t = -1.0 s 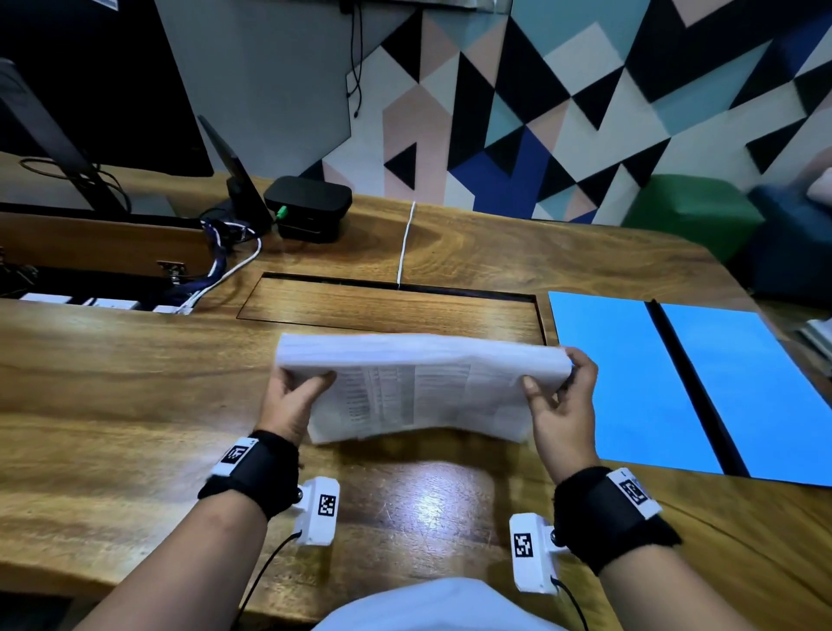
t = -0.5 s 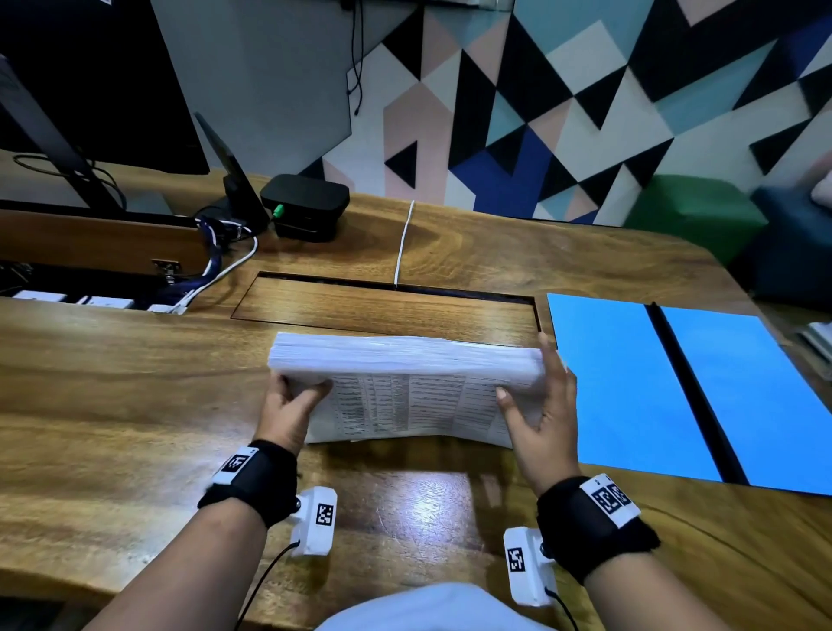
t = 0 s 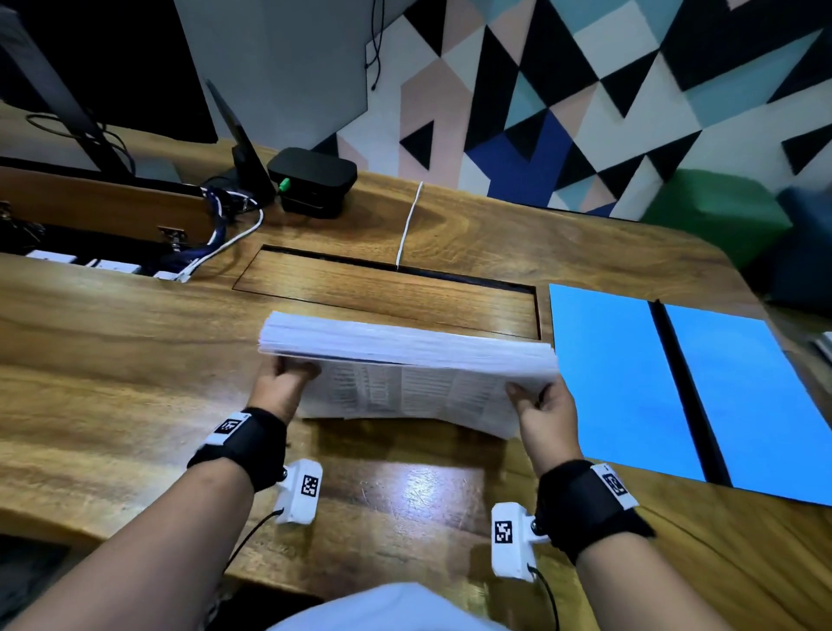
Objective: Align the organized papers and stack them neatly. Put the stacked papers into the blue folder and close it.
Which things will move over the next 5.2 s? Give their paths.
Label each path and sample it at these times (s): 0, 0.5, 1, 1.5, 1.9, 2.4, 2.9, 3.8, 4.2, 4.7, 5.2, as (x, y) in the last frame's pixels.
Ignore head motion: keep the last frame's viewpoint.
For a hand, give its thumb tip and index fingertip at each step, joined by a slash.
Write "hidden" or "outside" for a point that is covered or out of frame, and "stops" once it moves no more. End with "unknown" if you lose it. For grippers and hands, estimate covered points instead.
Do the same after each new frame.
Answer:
stack of printed papers: (410, 373) (396, 370) (380, 354) (476, 392) (512, 406) (519, 340) (492, 353) (531, 329) (758, 392) (750, 414) (702, 461)
blue folder with black spine: (689, 388) (689, 388) (689, 388) (689, 388) (689, 388) (689, 388) (689, 388) (689, 388) (605, 367) (616, 433) (610, 431)
left hand: (316, 362)/(309, 341) (310, 359)/(297, 337) (296, 336)/(275, 318) (395, 341)/(395, 316) (439, 356)/(428, 321) (434, 361)/(421, 325) (439, 367)/(414, 324) (481, 350)/(474, 332) (608, 467)/(611, 434) (511, 481)/(506, 479) (505, 477)/(476, 426)
right hand: (514, 384)/(521, 360) (483, 368)/(499, 354) (444, 336)/(430, 327) (515, 426)/(519, 400) (558, 444)/(547, 413) (554, 404)/(564, 376) (528, 374)/(561, 352) (593, 405)/(597, 388) (827, 485)/outside (800, 520)/(809, 507) (770, 538)/(777, 525)

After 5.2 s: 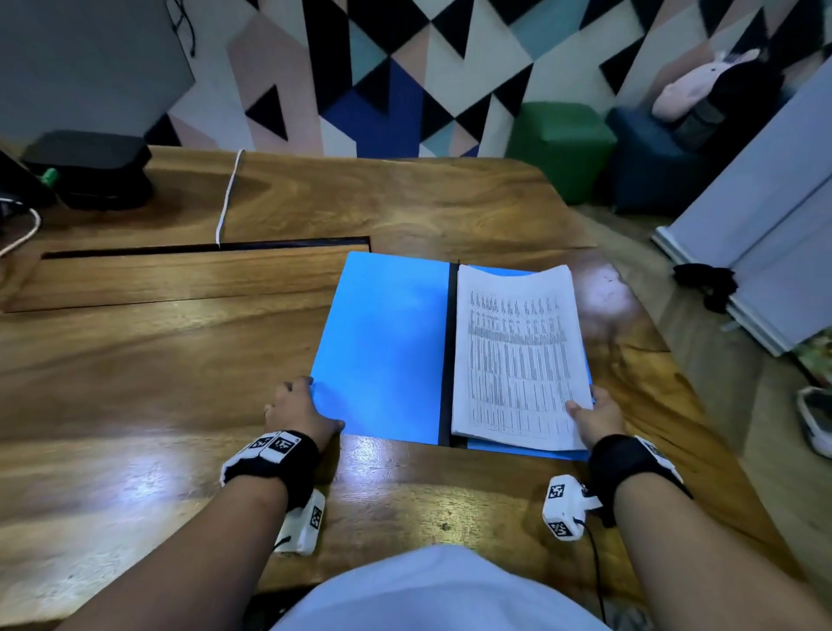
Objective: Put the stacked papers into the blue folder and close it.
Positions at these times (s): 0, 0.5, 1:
blue folder with black spine: (449, 354) (451, 354) (520, 352)
left hand: (341, 424)/(310, 384) (343, 384)/(324, 362) (501, 454)/(508, 409)
right hand: (569, 403)/(577, 390) (567, 402)/(573, 394) (577, 372)/(564, 390)

